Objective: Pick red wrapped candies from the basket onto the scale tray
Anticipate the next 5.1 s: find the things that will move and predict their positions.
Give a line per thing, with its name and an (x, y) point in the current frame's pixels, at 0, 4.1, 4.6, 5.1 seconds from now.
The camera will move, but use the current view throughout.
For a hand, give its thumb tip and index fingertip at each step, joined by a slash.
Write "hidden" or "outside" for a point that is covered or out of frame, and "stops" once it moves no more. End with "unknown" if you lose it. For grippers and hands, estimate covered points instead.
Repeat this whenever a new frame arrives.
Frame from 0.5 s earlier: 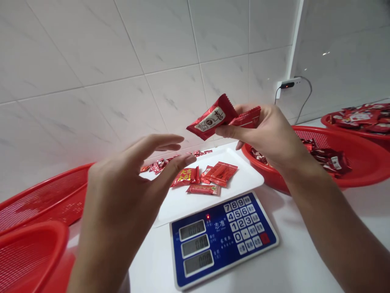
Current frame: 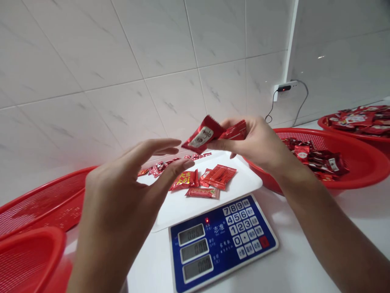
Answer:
bunch of bright red candy packets: (204, 181) (204, 181) (208, 179) (191, 180)
bright red wrapped candy: hidden hidden (219, 172) (219, 154)
left hand: (186, 157)/(179, 148) (253, 147)/(244, 122) (218, 189)/(212, 171) (205, 177)/(201, 180)

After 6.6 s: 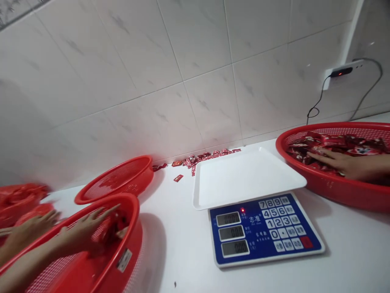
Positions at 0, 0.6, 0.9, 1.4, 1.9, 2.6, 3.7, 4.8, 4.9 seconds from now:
handful of dark red wrapped candies: hidden (311, 157) (318, 142) (301, 112) (263, 143) (263, 146) (247, 158) (259, 156) (261, 156)
white packet with red lettering: hidden hidden hidden (275, 134) (238, 178) stops
dark red wrapped candy: hidden hidden hidden hidden hidden (279, 132) (247, 154) (229, 140) (227, 151)
right hand: (330, 169)/(308, 151) (322, 171)/(301, 165) (320, 153)/(306, 141) (286, 124)/(286, 115) (249, 148)/(250, 138) (250, 151)/(248, 138) (242, 173)/(239, 163) (241, 155)/(243, 147) (242, 154)/(244, 147)

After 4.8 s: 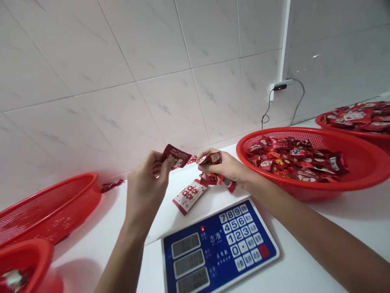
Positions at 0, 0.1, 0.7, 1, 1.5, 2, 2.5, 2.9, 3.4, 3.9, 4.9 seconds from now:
handful of dark red wrapped candies: (215, 169) (217, 168) (217, 160) (217, 162) (227, 149) (226, 146) (209, 162) (223, 148) (222, 146) (220, 149) (202, 169)
dark red wrapped candy: (176, 155) (178, 168) hidden hidden hidden hidden hidden (182, 187) stops
small red and white candy: hidden hidden hidden (212, 170) (210, 172) (211, 178) (211, 178) (211, 178) (211, 178) (211, 178) hidden
small red wrapped candy: hidden hidden hidden hidden hidden hidden (198, 168) (170, 172) (197, 180) stops
left hand: (175, 160)/(175, 163) (176, 168)/(179, 170) (213, 178)/(211, 160) (228, 186)/(230, 181) (205, 168)/(208, 171) (209, 175)/(212, 178) (212, 176)/(216, 177) (168, 164)/(166, 168) (180, 171)/(177, 165) (177, 170)/(177, 165) (202, 178)/(203, 177)
right hand: (197, 169)/(199, 160) (197, 168)/(199, 160) (204, 139)/(203, 141) (205, 142)/(208, 154) (223, 136)/(228, 142) (222, 132)/(228, 138) (201, 152)/(203, 157) (220, 137)/(224, 141) (222, 133)/(225, 139) (217, 137)/(222, 141) (199, 155)/(196, 159)

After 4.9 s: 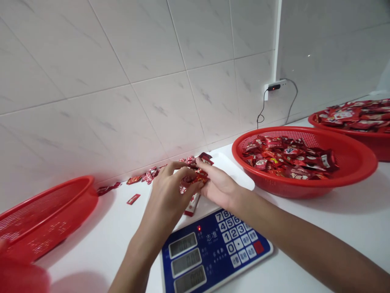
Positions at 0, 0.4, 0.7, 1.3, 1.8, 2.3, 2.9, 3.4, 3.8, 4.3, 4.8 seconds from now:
handful of dark red wrapped candies: (197, 171) (201, 161) (203, 164) (188, 175) (190, 174) (196, 166) (192, 171) (200, 165) (208, 162) (192, 176) (195, 154)
slim red wrapped candy: (188, 180) (172, 168) (157, 207) (163, 207) stops
red and gold wrapped candy: hidden hidden hidden hidden (188, 172) (158, 181) (162, 188) (165, 193) stops
maroon candy with round emblem: hidden hidden hidden hidden hidden hidden (187, 171) (173, 166) (182, 176) (182, 182) (182, 187)
maroon candy with gold lettering: hidden hidden hidden hidden hidden hidden hidden hidden hidden (188, 174) (158, 160)
left hand: (197, 180)/(199, 178) (172, 169)/(169, 168) (160, 198)/(156, 206) (179, 181)/(174, 177) (184, 174)/(185, 177) (156, 184)/(157, 183) (183, 177)/(183, 172) (172, 168)/(166, 175) (175, 174)/(175, 178) (184, 174)/(186, 169) (152, 163)/(149, 166)
right hand: (194, 156)/(191, 161) (203, 148)/(201, 154) (203, 147)/(202, 154) (182, 167)/(176, 171) (186, 160)/(183, 163) (192, 151)/(192, 158) (191, 149)/(188, 162) (202, 145)/(203, 154) (206, 144)/(210, 151) (187, 154)/(185, 165) (195, 161)/(196, 137)

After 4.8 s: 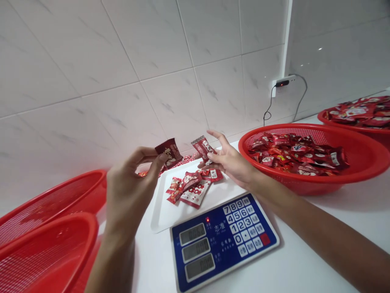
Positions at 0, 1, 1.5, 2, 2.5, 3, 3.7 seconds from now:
maroon candy with gold lettering: (169, 153) (179, 158) (211, 144) hidden hidden hidden hidden
tiny gold and red candy: hidden hidden hidden hidden (262, 139) (205, 174) (205, 174)
left hand: (165, 155)/(161, 158) (173, 159)/(168, 164) (182, 162)/(170, 152) (181, 164)/(172, 154) (159, 157)/(158, 159) (158, 159)/(159, 167) (158, 158)/(158, 161)
right hand: (204, 155)/(204, 132) (210, 159)/(198, 153) (202, 150)/(202, 145) (282, 161)/(279, 161) (262, 138)/(265, 142) (197, 159)/(198, 150) (290, 71)/(288, 68)

